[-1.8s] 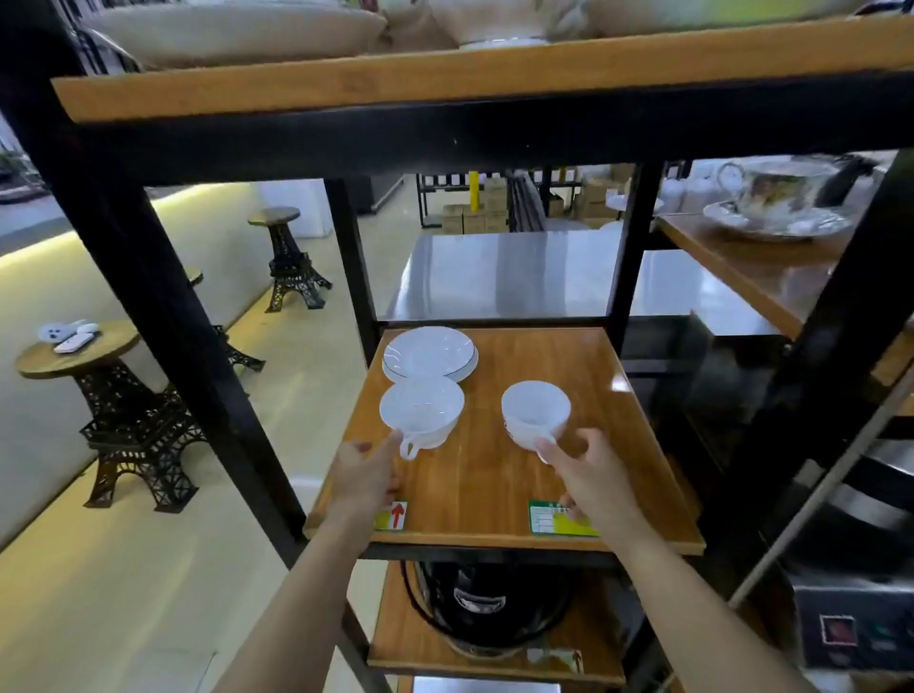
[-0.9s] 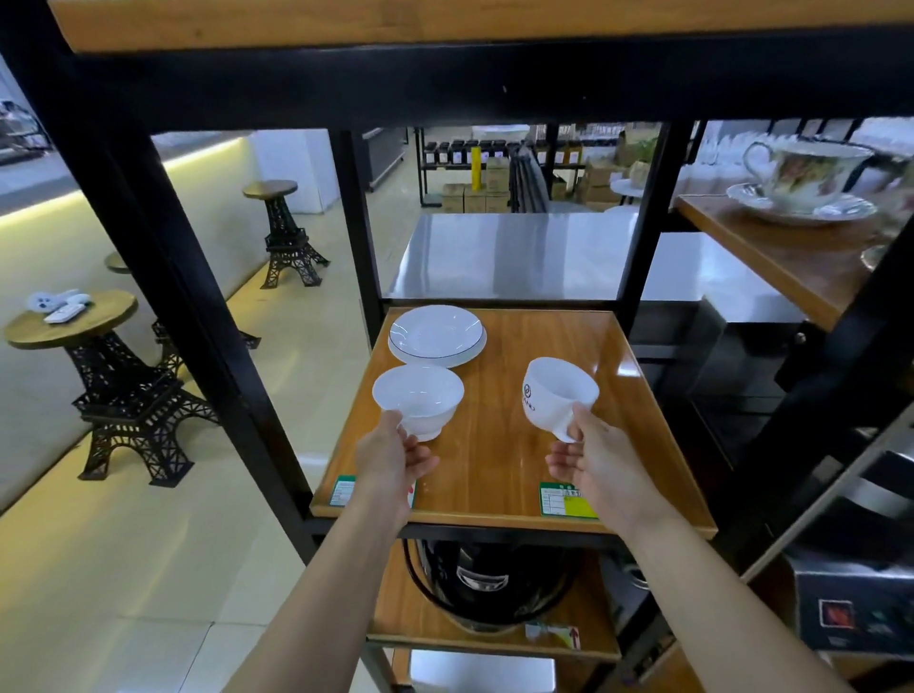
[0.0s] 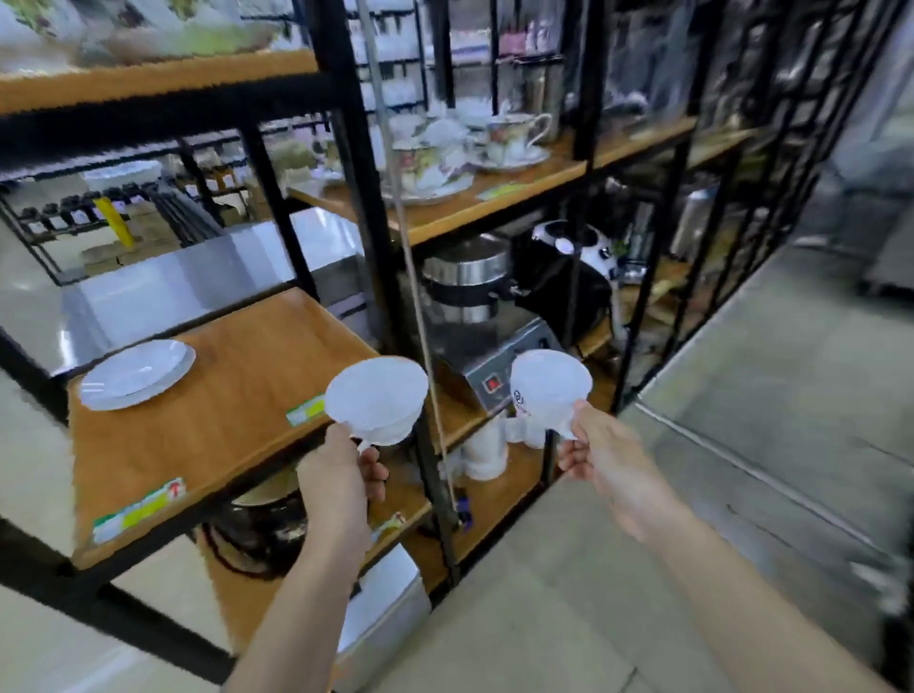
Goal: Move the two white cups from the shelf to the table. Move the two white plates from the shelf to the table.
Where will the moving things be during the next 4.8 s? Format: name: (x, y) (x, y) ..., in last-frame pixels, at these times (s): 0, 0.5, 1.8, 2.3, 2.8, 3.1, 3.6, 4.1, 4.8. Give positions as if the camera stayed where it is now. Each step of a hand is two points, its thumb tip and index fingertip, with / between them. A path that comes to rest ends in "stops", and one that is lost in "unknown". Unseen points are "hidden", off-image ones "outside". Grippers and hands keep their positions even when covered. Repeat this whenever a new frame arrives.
wide white cup: (377, 399) (861, 390) outside outside outside stops
small white cup with logo: (550, 387) outside outside outside outside stops
left hand: (347, 426)/(363, 442) (817, 405)/(837, 426) outside outside outside outside (708, 434)/(633, 380) (368, 409)/(303, 390) (128, 374)/(86, 378)
right hand: (575, 402)/(573, 435) outside outside outside outside outside (742, 416)/(740, 329) (393, 410)/(384, 326) (177, 358)/(199, 306)

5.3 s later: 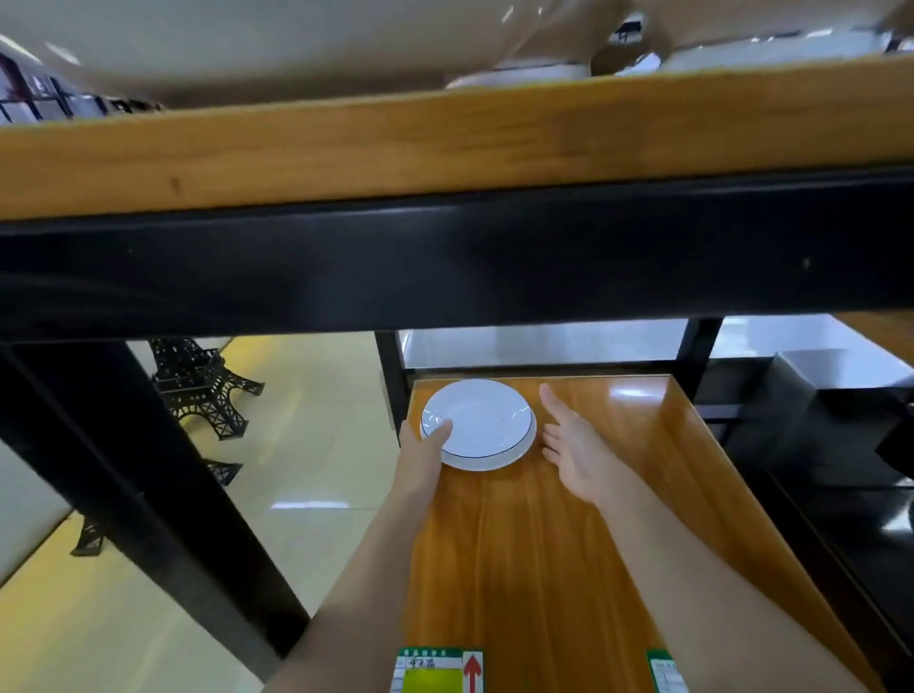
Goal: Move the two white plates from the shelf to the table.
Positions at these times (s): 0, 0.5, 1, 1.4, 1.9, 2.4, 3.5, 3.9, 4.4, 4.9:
white plate with dark rim: (477, 417) (486, 445) (528, 473) (613, 647) outside hidden hidden hidden hidden hidden
plain white plate: (484, 463) (493, 491) (535, 552) outside hidden hidden hidden hidden hidden hidden
left hand: (446, 416)/(414, 417) (457, 451)/(447, 453) (491, 477)/(464, 455) (549, 636)/(509, 601) outside unknown
right hand: (530, 390)/(548, 405) (513, 432)/(527, 436) (555, 465)/(578, 454) (650, 627)/(673, 594) outside unknown

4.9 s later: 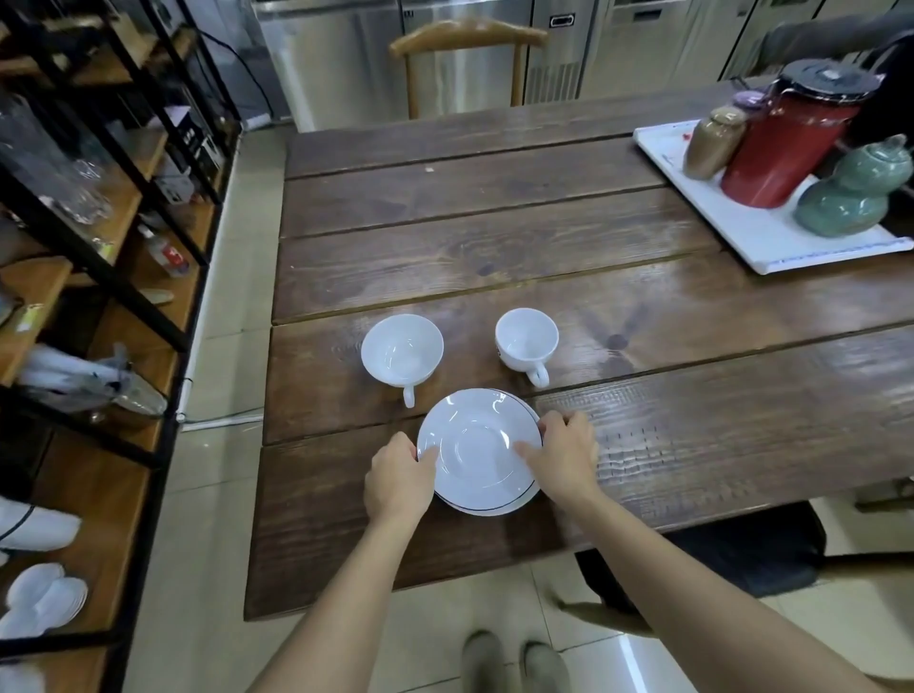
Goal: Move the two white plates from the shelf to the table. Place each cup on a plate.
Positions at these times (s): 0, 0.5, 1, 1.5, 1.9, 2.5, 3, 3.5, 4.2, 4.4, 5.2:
wide white cup: (403, 351) (403, 351) (403, 351) (403, 351) (403, 351) (403, 351) (403, 351) (403, 351) (403, 351) (404, 352) (477, 427)
small white cup with logo: (526, 340) (526, 340) (526, 340) (526, 340) (526, 340) (539, 330) (666, 353) (659, 372) stops
white plate with dark rim: (480, 447) (554, 409) (652, 393) (657, 388) (658, 397) stops
left hand: (428, 442)/(417, 461) (493, 393)/(480, 419) (597, 396)/(585, 399) (598, 387)/(603, 397) (517, 304)/(516, 312) (515, 295)/(532, 313) (658, 310)/(654, 324) (656, 330)/(649, 347) (358, 327)/(349, 345) (375, 331)/(383, 341) (447, 383)/(441, 405)
right hand: (517, 437)/(538, 426) (590, 405)/(610, 405) (686, 388)/(701, 390) (680, 387)/(698, 383) (624, 300)/(611, 313) (558, 284)/(533, 314) (688, 312)/(670, 332) (680, 343)/(673, 356) (421, 316)/(436, 322) (411, 322)/(421, 337) (484, 383)/(500, 407)

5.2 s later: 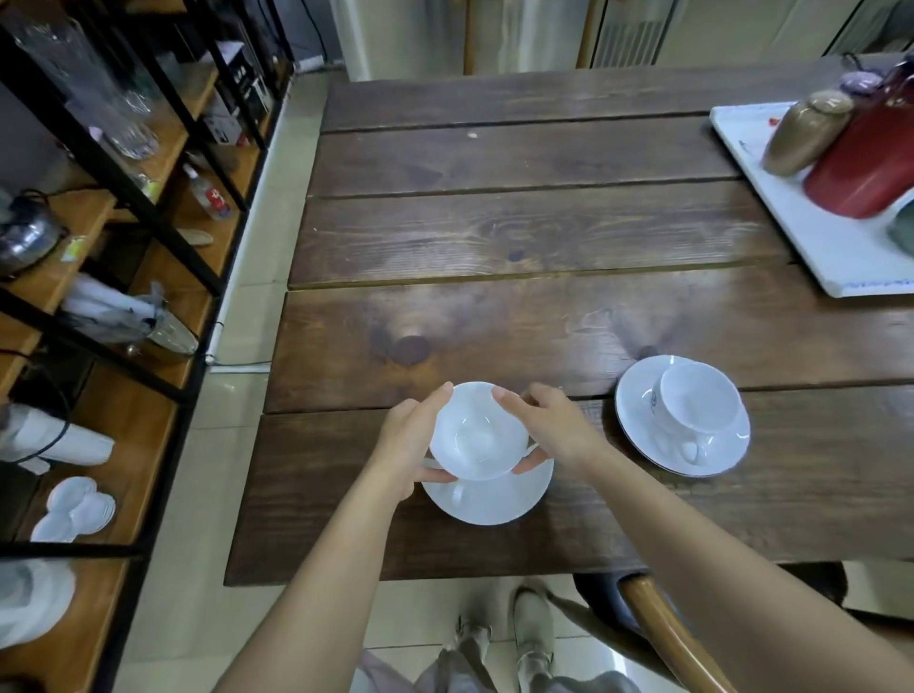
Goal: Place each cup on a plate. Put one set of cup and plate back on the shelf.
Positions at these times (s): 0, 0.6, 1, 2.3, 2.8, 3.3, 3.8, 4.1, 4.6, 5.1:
wide white cup: (478, 432) (476, 438) (476, 438) outside hidden hidden hidden hidden hidden hidden
plain white plate: (488, 493) (488, 493) (488, 493) outside hidden hidden hidden hidden hidden hidden
left hand: (452, 381)/(444, 402) (389, 407)/(389, 422) (423, 404)/(419, 428) outside unknown
right hand: (492, 387)/(507, 413) (600, 357)/(601, 375) (547, 401)/(551, 407) outside unknown

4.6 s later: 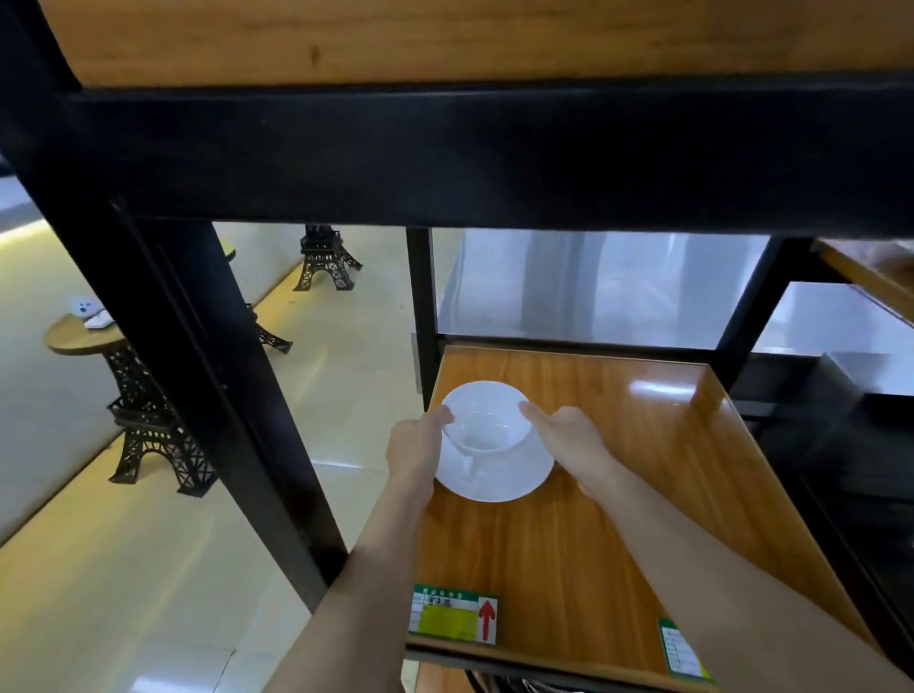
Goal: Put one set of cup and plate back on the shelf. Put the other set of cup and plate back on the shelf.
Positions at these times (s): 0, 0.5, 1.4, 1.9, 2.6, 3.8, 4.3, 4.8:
left hand: (452, 413)/(444, 420) (446, 389)/(396, 393) outside unknown
right hand: (521, 401)/(528, 429) (541, 396)/(579, 391) outside unknown

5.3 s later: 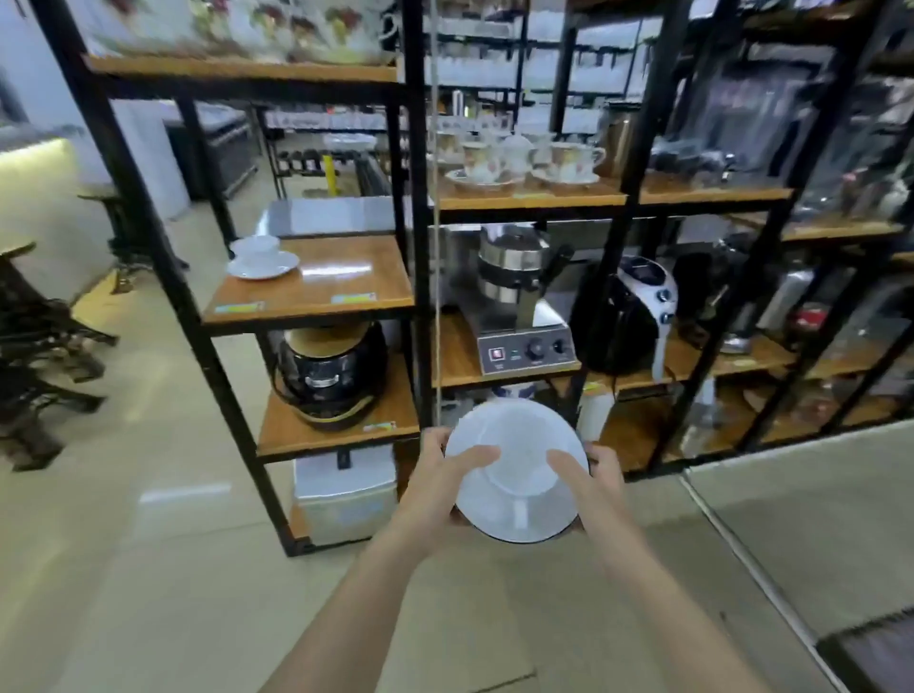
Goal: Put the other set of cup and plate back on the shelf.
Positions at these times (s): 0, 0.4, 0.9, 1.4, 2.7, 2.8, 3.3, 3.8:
small white cup with logo: (520, 451) (360, 367) (339, 271) (353, 249) stops
white plate with dark rim: (517, 496) (363, 400) (341, 295) (355, 267) (354, 258) stops
left hand: (498, 448)/(470, 432) (339, 365)/(316, 366) (324, 265)/(309, 268) (342, 245)/(335, 252) (326, 221)/(329, 237) (331, 222)/(336, 238) (311, 205)/(316, 215) (226, 220)/(242, 241)
right hand: (546, 447)/(568, 441) (381, 362)/(398, 359) (354, 266)/(367, 271) (365, 239)/(377, 247) (370, 223)/(371, 238) (369, 224)/(367, 241) (369, 214)/(376, 220) (285, 218)/(280, 227)

